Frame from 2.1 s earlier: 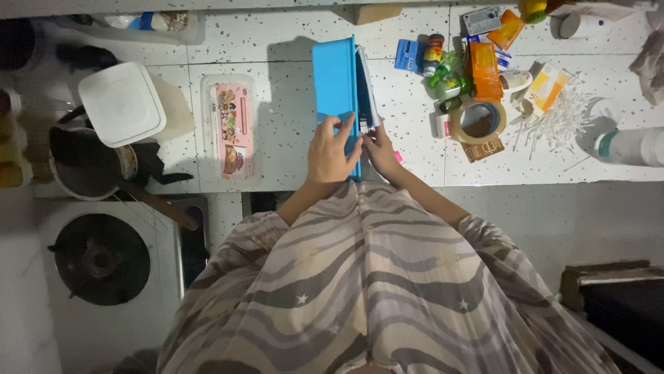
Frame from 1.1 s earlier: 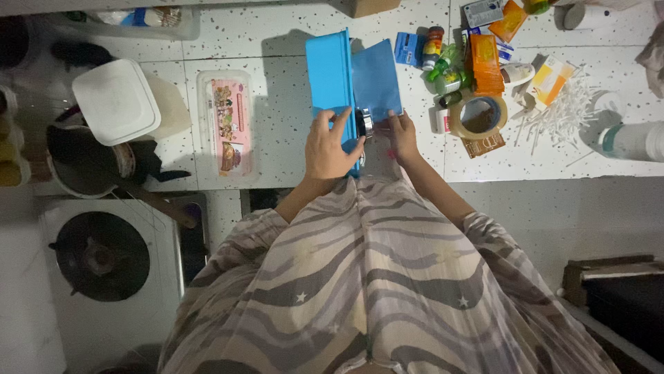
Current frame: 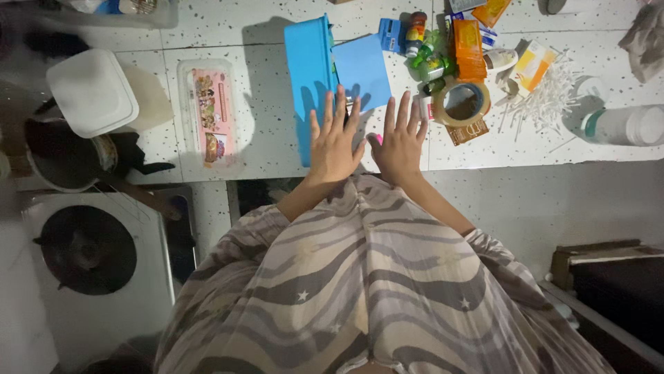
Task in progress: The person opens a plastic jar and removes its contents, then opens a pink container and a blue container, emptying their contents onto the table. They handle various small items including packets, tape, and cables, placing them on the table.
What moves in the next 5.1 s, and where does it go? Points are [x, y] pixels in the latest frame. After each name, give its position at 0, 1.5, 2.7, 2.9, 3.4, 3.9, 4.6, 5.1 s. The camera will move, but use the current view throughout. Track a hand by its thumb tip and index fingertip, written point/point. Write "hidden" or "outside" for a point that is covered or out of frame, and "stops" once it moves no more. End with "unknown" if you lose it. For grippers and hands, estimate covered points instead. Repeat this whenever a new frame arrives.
blue plastic container: [312, 89] [338, 86] [335, 88] [332, 92] [334, 96] [333, 103] [336, 111] [345, 127]
coiled white cable: hidden hidden [371, 107] [373, 109] [383, 105] [390, 110] [398, 123] [398, 123]
black bundled cord: hidden hidden [403, 97] [402, 101] [414, 105] [429, 126] stops
left hand: [366, 141]/[356, 99] [361, 140]/[337, 100] [337, 140]/[327, 101] [333, 137]/[321, 103] [321, 142]/[310, 105] [303, 146]/[287, 114] [304, 160]/[290, 126] [340, 141]/[316, 109]
right hand: [370, 135]/[394, 97] [367, 130]/[379, 93] [394, 104]/[401, 91] [395, 107]/[400, 94] [401, 99]/[414, 82] [365, 120]/[363, 120] [367, 127]/[372, 128] [343, 135]/[361, 106]

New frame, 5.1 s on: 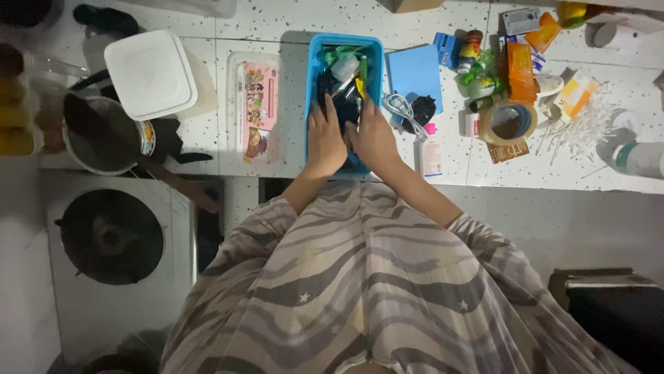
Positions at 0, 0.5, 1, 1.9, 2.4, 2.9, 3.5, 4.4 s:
bunch of pens, tubes and black cables: [343, 96] [348, 103] [347, 104] [346, 100] [347, 103] [350, 93] [348, 83] [347, 82]
left hand: [345, 131]/[324, 97] [355, 122]/[329, 92] [365, 135]/[333, 95] [361, 137]/[338, 100] [355, 130]/[340, 111] [361, 128]/[345, 106] [355, 114]/[340, 92] [350, 118]/[340, 94]
right hand: [349, 125]/[369, 97] [347, 118]/[371, 91] [353, 120]/[341, 97] [350, 119]/[351, 108] [342, 110]/[356, 106] [350, 110]/[355, 107] [346, 103]/[346, 98] [343, 103]/[345, 100]

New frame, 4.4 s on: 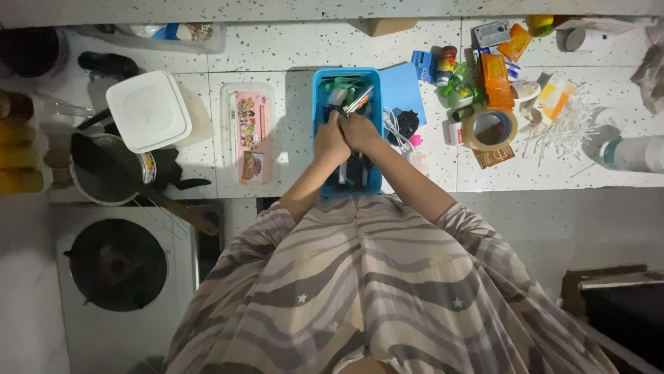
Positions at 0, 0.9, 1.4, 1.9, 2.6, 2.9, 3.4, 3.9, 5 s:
bunch of pens, tubes and black cables: [345, 109] [343, 100] [378, 76] [397, 89] [381, 92] [382, 94] [384, 95] stops
left hand: [350, 142]/[339, 119] [348, 131]/[332, 107] [382, 109]/[370, 94] [416, 112]/[399, 103] [404, 116]/[378, 98] [406, 121]/[383, 101] [409, 131]/[386, 101] [411, 139]/[388, 93] [367, 142]/[345, 104]
right hand: [342, 127]/[343, 123] [336, 109]/[344, 117] [365, 86]/[378, 93] [397, 111]/[400, 106] [383, 114]/[381, 106] [388, 109]/[388, 102] [391, 108]/[395, 108] [392, 106]/[399, 103] [408, 113]/[421, 103]

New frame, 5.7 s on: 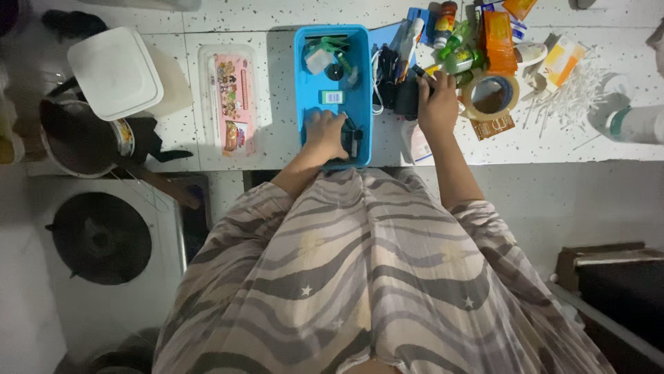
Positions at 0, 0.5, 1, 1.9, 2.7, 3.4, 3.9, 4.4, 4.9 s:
flat black case with white strip: [343, 141] [334, 143] [333, 139] [358, 104] [403, 101] [412, 94] [390, 116] stops
left hand: [344, 158]/[343, 116] [336, 157]/[329, 126] [335, 148]/[325, 130] [359, 110]/[339, 103] [399, 94]/[392, 90] [379, 118]/[377, 91] [367, 133]/[368, 107] [367, 129]/[366, 105] [346, 87]/[332, 45]
right hand: [423, 80]/[435, 73] [422, 81]/[432, 72] [426, 81]/[443, 63] [349, 122]/[359, 92] [387, 124]/[406, 86] [397, 112]/[414, 87] [378, 131]/[399, 102] [377, 132]/[400, 99] [380, 136]/[404, 107]

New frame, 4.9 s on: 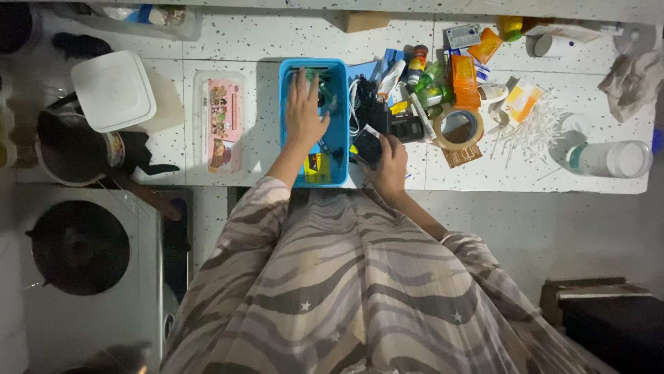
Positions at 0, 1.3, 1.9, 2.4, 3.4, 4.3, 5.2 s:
flat black case with white strip: [368, 145] [368, 133] [364, 133] [359, 129] hidden hidden hidden
green plastic clips: [320, 77] [324, 78] [320, 80] [312, 59] [407, 125] [395, 126] [397, 121]
left hand: [327, 114]/[314, 74] [322, 96]/[317, 69] [318, 90]/[313, 72] [307, 68]/[297, 63] [368, 175]/[387, 138] [363, 161]/[380, 129] [362, 154]/[378, 130]
right hand: [360, 161]/[382, 135] [366, 156]/[373, 137] [368, 151]/[375, 131] [367, 128]/[383, 102] [412, 132]/[418, 122] [389, 138]/[401, 124] [371, 166]/[362, 149]

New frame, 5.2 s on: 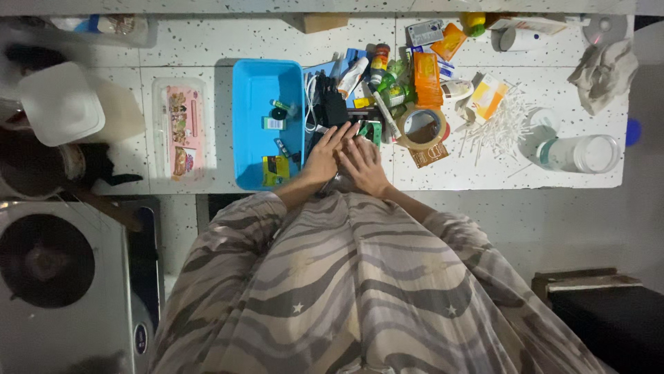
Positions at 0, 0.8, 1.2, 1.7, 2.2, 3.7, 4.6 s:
small green-and-white box with small bits: [273, 124] [273, 124] hidden hidden hidden [342, 98] [366, 118]
yellow packet with black print: [275, 169] [275, 169] hidden hidden hidden hidden [290, 141]
left hand: [341, 157]/[355, 133] [331, 162]/[331, 127] [299, 144]/[261, 114] [296, 142]/[295, 131] [298, 145]/[295, 130] [286, 161]/[289, 142] [306, 127]/[298, 115]
right hand: [351, 169]/[341, 152] [326, 165]/[328, 134] [310, 153]/[325, 113] [292, 122]/[291, 97] [287, 128]/[288, 117] [345, 119]/[330, 99] [362, 136]/[367, 123]

